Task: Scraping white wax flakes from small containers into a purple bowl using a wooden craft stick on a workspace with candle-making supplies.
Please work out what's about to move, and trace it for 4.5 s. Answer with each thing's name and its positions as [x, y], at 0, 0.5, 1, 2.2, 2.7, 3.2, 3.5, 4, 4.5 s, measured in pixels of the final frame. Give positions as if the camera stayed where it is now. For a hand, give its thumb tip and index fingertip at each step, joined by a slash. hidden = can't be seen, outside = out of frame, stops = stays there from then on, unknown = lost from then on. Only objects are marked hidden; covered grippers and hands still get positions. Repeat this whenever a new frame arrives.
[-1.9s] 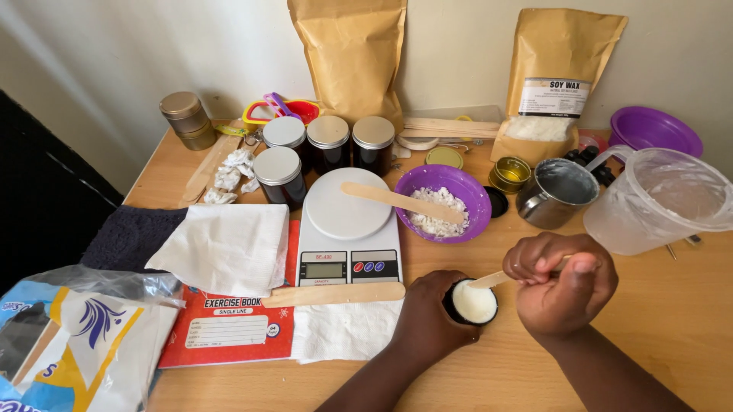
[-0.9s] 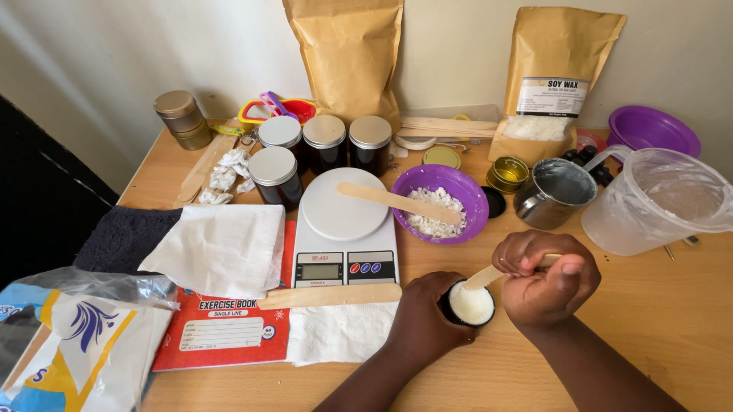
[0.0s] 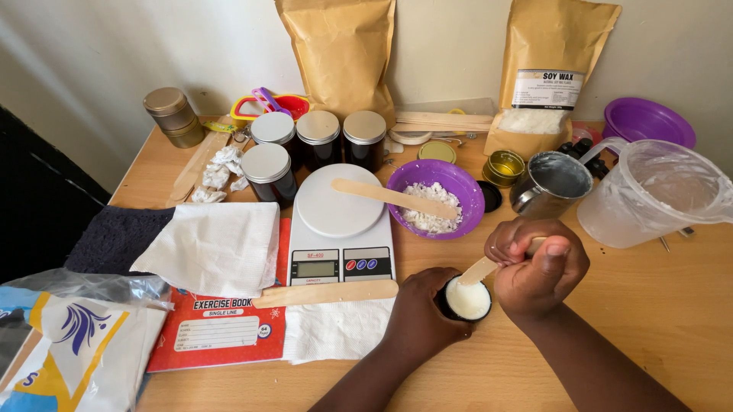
wooden craft stick with waxy tip: [499, 259] [497, 256] [493, 252] [528, 247] [526, 248] [512, 262] [506, 259] [495, 257] [462, 251]
left hand: [471, 327]/[467, 283] [469, 327]/[467, 284] [470, 326]/[468, 283] [469, 325]/[465, 287] [477, 332]/[452, 268] [472, 326]/[462, 280] stops
right hand: [559, 239]/[519, 251] [561, 232]/[519, 247] [551, 223]/[513, 240] [609, 201]/[560, 229] [608, 196]/[560, 230] [594, 238]/[545, 256] [586, 248]/[537, 258] [564, 237]/[520, 254] [494, 186]/[472, 216]

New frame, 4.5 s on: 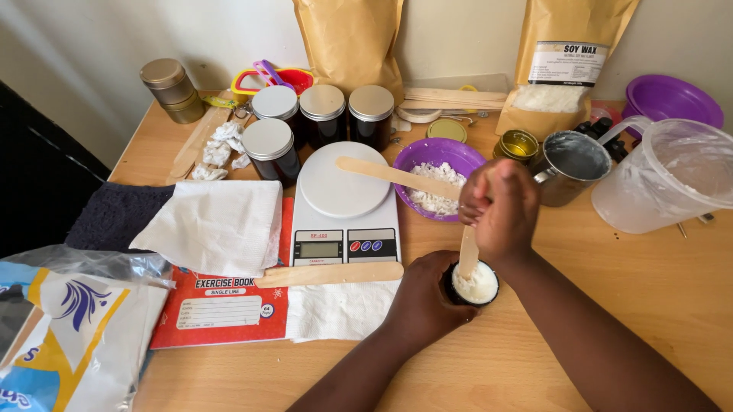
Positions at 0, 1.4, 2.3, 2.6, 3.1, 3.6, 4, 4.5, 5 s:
small black jar of white wax: [472, 284] [466, 276] [465, 277] [465, 277] [464, 277] [466, 277] [463, 277] stops
wooden craft stick with waxy tip: [471, 235] [532, 228] [510, 249] [496, 252] [481, 239] [460, 230] [471, 217] [517, 223] [507, 236]
left hand: [476, 312]/[471, 266] [476, 306]/[456, 252] [471, 307]/[460, 257] [474, 306]/[460, 256] [473, 305]/[462, 257] [469, 303]/[463, 261] [465, 304]/[463, 251] [467, 300]/[446, 236] [469, 295]/[457, 251]
right hand: [508, 167]/[482, 199] [607, 174]/[562, 211] [590, 236]/[539, 252] [557, 249]/[516, 257] [530, 216]/[495, 235] [486, 153]/[467, 189] [494, 130]/[482, 169] [584, 168]/[542, 208] [585, 202]/[536, 233]

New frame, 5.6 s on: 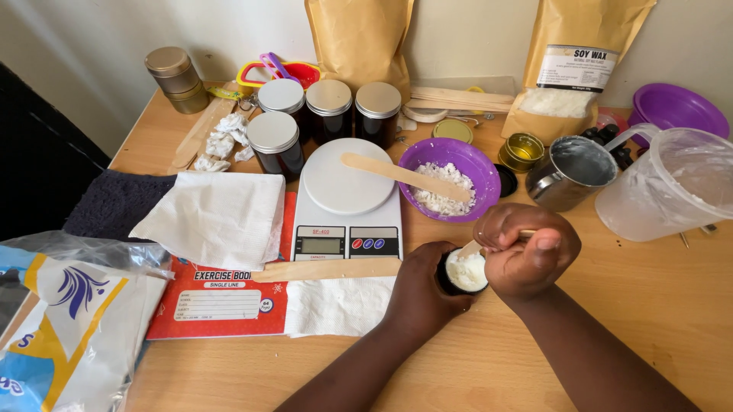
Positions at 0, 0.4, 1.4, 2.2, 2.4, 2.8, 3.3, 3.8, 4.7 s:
wooden craft stick with waxy tip: [490, 240] [474, 226] [528, 225] [496, 255] [490, 245] [476, 226] [468, 216] [501, 228] [491, 246]
right hand: [554, 228]/[505, 244] [526, 174]/[490, 204] [598, 167]/[554, 208] [555, 249]/[504, 260] [552, 237]/[505, 249] [536, 175]/[499, 202] [489, 128]/[473, 167] [543, 177]/[522, 207] [540, 221]/[511, 253]

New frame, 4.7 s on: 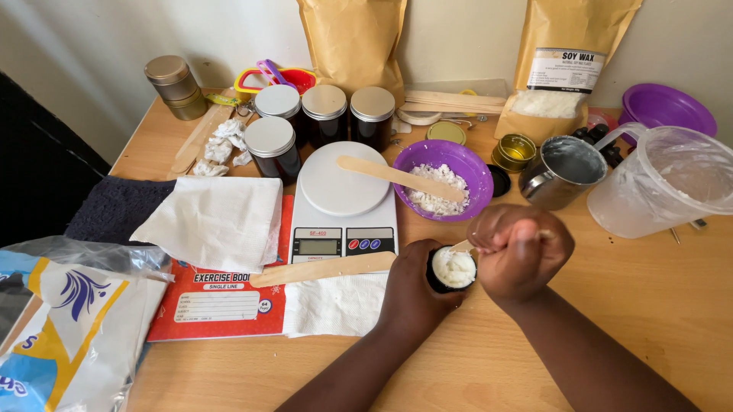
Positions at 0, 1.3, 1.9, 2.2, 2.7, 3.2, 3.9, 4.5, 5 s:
small black jar of white wax: [451, 269] [452, 269] [449, 267] [450, 267] [450, 268] [449, 268] [450, 268] [465, 272] [442, 150]
wooden craft stick with waxy tip: [481, 241] [459, 211] [494, 224] [495, 226] [495, 226] [492, 232] [458, 218] [487, 207] [548, 131]
left hand: [461, 291]/[443, 245] [458, 296]/[444, 247] [464, 298]/[439, 237] [459, 292]/[442, 243] [457, 291]/[444, 240] [453, 290]/[444, 241] [453, 290]/[445, 242] [466, 296]/[466, 244] [423, 176]/[451, 119]
right hand: [527, 216]/[501, 248] [468, 130]/[464, 166] [560, 167]/[526, 204] [567, 182]/[530, 214] [556, 169]/[528, 207] [553, 206]/[516, 233] [491, 155]/[472, 191] [510, 123]/[510, 156] [551, 119]/[529, 128]

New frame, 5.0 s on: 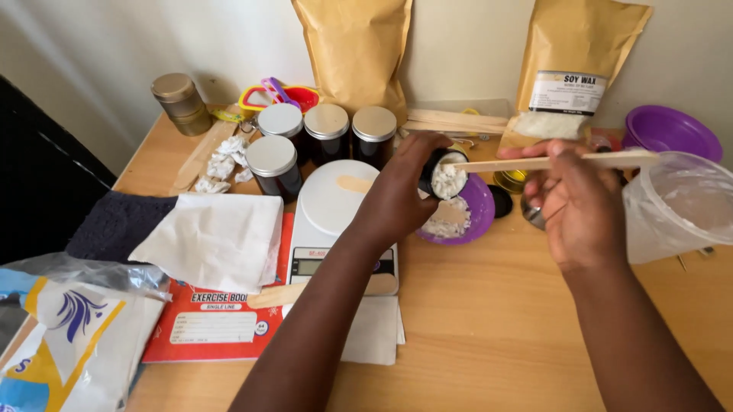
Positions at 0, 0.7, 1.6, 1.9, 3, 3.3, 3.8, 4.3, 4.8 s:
small black jar of white wax: [443, 176] [452, 159] [453, 156] [446, 154] [446, 160] [443, 160] [447, 160] [441, 161] [434, 154]
wooden craft stick with waxy tip: [550, 162] [538, 191] [533, 191] [501, 213] [547, 187] [538, 192] [527, 194] [492, 216] [554, 186]
left hand: [424, 202]/[452, 146] [423, 172]/[465, 148] [422, 169]/[460, 149] [418, 163]/[454, 143] [421, 167]/[459, 142] [420, 165]/[454, 140] [422, 168]/[458, 143] [423, 170]/[454, 139] [428, 182]/[433, 131]
right hand: [553, 151]/[531, 159] [522, 184]/[508, 181] [519, 195]/[519, 185] [484, 216]/[479, 209] [514, 181]/[532, 173] [503, 191]/[522, 176] [494, 194]/[508, 178] [479, 208]/[467, 192] [523, 186]/[538, 169]

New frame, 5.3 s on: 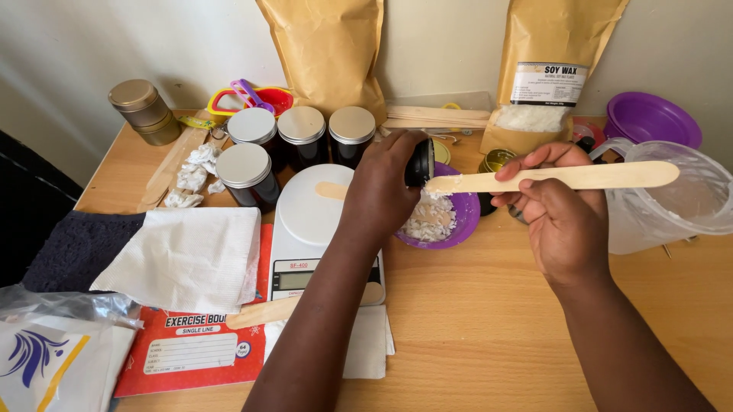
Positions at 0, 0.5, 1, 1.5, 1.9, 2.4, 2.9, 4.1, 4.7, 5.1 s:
small black jar of white wax: [419, 161] [426, 164] [436, 204] [472, 320] [457, 337] stops
wooden craft stick with waxy tip: [550, 179] [538, 182] [535, 171] [511, 205] [444, 256] [467, 255] [450, 278] [465, 267] [489, 216] [482, 210]
wooden craft stick: [334, 191] [334, 191] [334, 191] [334, 191] [378, 205] [363, 207] [369, 215] [377, 217] [389, 220] [390, 217]
left hand: [408, 186]/[426, 136] [419, 188]/[430, 136] [429, 240]/[437, 177] [467, 348]/[459, 275] [344, 181]/[330, 195] [313, 205]/[319, 206] [323, 217]/[332, 216] [328, 213]/[336, 210] [343, 215]/[348, 213] [344, 217]/[347, 213]
right hand: [528, 183]/[531, 167] [510, 186]/[512, 171] [520, 166]/[528, 158] [505, 204]/[509, 197] [437, 267]/[432, 256] [459, 259]/[455, 251] [440, 275]/[424, 270] [451, 263]/[435, 257] [489, 209]/[488, 205] [484, 208]/[484, 204]

